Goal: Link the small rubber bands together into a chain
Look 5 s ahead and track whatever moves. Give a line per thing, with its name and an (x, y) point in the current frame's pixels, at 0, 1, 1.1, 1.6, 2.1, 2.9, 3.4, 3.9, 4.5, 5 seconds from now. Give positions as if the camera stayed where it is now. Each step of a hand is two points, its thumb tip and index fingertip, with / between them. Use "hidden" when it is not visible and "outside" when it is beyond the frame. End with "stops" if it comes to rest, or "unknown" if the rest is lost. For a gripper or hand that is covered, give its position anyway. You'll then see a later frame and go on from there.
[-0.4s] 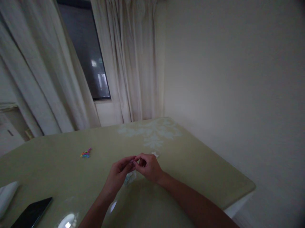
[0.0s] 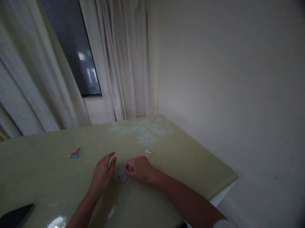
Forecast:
small clear plastic container: (121, 174) (129, 169) (133, 169) (132, 168) (136, 167) (135, 164) (155, 141) stops
clear lid with white label: (148, 153) (145, 154) (139, 158) (134, 162) (140, 152) (134, 159) (156, 138) stops
bunch of small colored rubber bands: (120, 176) (129, 171) (133, 171) (134, 171) (136, 168) (135, 166) (148, 152) (157, 142) stops
left hand: (115, 157)/(115, 153) (131, 174)/(130, 160) (132, 174)/(131, 160) (132, 171)/(130, 156) (133, 171)/(131, 154) (133, 171)/(133, 162) (130, 166)/(131, 170) (133, 178)/(137, 172) stops
right hand: (125, 170)/(127, 169) (144, 158)/(143, 150) (139, 162)/(136, 153) (135, 169)/(130, 162) (138, 147)/(139, 148) (135, 172)/(131, 163) (154, 141)/(153, 137) (115, 196)/(110, 176) (117, 193)/(112, 171) (118, 194)/(112, 172)

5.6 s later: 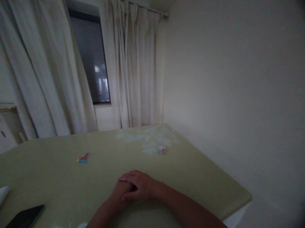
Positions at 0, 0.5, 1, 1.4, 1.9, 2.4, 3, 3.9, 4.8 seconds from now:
small clear plastic container: (162, 151) (162, 151) (162, 151) (161, 151) (139, 178) (134, 175) (135, 176) (137, 177) (133, 172)
clear lid with white label: (163, 148) (163, 148) (163, 148) (162, 147) (140, 175) (133, 171) (134, 172) (153, 155) (152, 155)
bunch of small colored rubber bands: (162, 152) (162, 152) (162, 152) (160, 152) (140, 182) (135, 177) (136, 178) (138, 178) (134, 173)
left hand: (137, 190)/(141, 182) (137, 190)/(141, 184) (138, 188)/(141, 183) (140, 183)/(137, 190) (139, 186)/(138, 172) (134, 182)/(132, 168) (132, 184)/(131, 170) (133, 184)/(133, 172) (132, 179)/(133, 167)
right hand: (121, 205)/(117, 180) (121, 205)/(117, 180) (125, 198)/(119, 178) (160, 154)/(162, 145) (141, 182)/(137, 172) (140, 187)/(134, 169) (138, 187)/(134, 168) (152, 162)/(154, 154) (139, 175)/(137, 174)

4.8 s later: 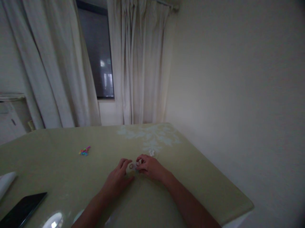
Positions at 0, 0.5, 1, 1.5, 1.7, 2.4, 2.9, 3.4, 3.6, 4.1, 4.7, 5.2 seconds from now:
small clear plastic container: (133, 168) (134, 169) (137, 170) (137, 170) (138, 170) (138, 172) (138, 174) (137, 175) (137, 177) (138, 176) (137, 176) (136, 179)
bunch of small colored rubber bands: (133, 170) (135, 170) (138, 171) (138, 171) (138, 171) (140, 173) (139, 175) (139, 176) (138, 178) (139, 178) (138, 178) (137, 180)
left hand: (131, 176)/(133, 164) (130, 174)/(132, 162) (131, 176)/(135, 163) (132, 177)/(135, 164) (132, 177)/(135, 164) (134, 179)/(136, 170) (134, 180)/(135, 174) (133, 182)/(134, 176) (132, 183)/(134, 176) (133, 183)/(136, 176) (134, 184)/(133, 177) (131, 174)/(133, 178)
right hand: (138, 172)/(136, 171) (138, 165)/(138, 164) (138, 167)/(139, 166) (138, 167)/(139, 166) (138, 167)/(139, 166) (139, 167)/(139, 167) (138, 168)/(139, 168) (138, 170)/(139, 170) (137, 170)/(138, 171) (137, 170)/(138, 171) (137, 170)/(137, 171) (137, 172)/(137, 174)

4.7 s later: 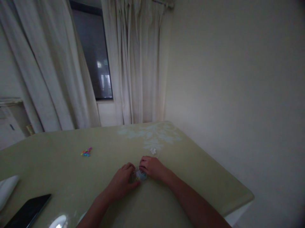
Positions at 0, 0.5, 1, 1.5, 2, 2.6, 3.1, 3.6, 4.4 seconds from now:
small clear plastic container: (140, 174) (139, 177) (138, 172) (137, 167) (137, 166) (131, 160) (126, 162) (119, 158) (120, 161)
bunch of small colored rubber bands: (141, 176) (140, 178) (139, 174) (138, 169) (137, 168) (133, 164) (130, 168) (131, 168) (138, 180)
left hand: (137, 182)/(136, 175) (134, 173)/(135, 176) (132, 171)/(133, 173) (130, 161)/(130, 163) (125, 166)/(128, 164) (126, 165)/(127, 160) (121, 163)/(125, 159) (121, 159)/(120, 157) (116, 159)/(115, 156)
right hand: (140, 169)/(140, 169) (139, 170)/(139, 172) (138, 169)/(138, 170) (139, 166)/(138, 165) (140, 166)/(140, 164) (137, 168)/(134, 160) (135, 169)/(134, 168) (132, 174)/(132, 163) (135, 197)/(129, 181)

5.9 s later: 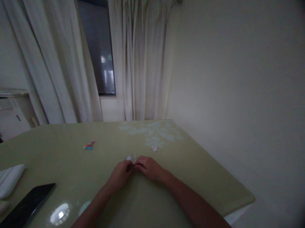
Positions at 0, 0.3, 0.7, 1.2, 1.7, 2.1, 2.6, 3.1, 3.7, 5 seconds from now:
left hand: (133, 168)/(133, 171) (131, 172)/(134, 170) (133, 171)/(135, 170) (127, 184)/(132, 169) (134, 168)/(137, 168) (132, 174)/(137, 165) (135, 169)/(137, 169) (133, 165)/(136, 164) (133, 172)/(135, 171) (131, 167)/(135, 167)
right hand: (135, 168)/(134, 168) (135, 174)/(133, 170) (135, 171)/(131, 167) (137, 176)/(136, 170) (138, 168)/(136, 169) (136, 169)/(136, 165) (137, 168)/(136, 169) (137, 163)/(135, 162) (136, 171)/(134, 169) (139, 165)/(137, 165)

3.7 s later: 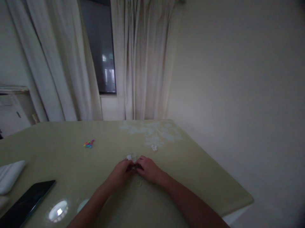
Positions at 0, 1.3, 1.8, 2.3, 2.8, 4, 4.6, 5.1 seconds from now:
small clear plastic container: (131, 158) (131, 158) (122, 156) (123, 169) (133, 169) hidden hidden hidden
bunch of small colored rubber bands: (136, 173) (136, 173) (137, 172) (144, 168) stops
left hand: (133, 171)/(135, 170) (131, 166)/(134, 166) (119, 155)/(119, 161) (117, 166)/(119, 160) (129, 164)/(133, 162) (136, 170)/(138, 172) (135, 171)/(139, 172) (139, 162)/(143, 160)
right hand: (135, 170)/(134, 168) (138, 164)/(137, 164) (131, 185)/(131, 163) (141, 161)/(139, 161) (146, 155)/(142, 153) (142, 160)/(143, 160) (142, 157)/(143, 156) (139, 154)/(141, 155)

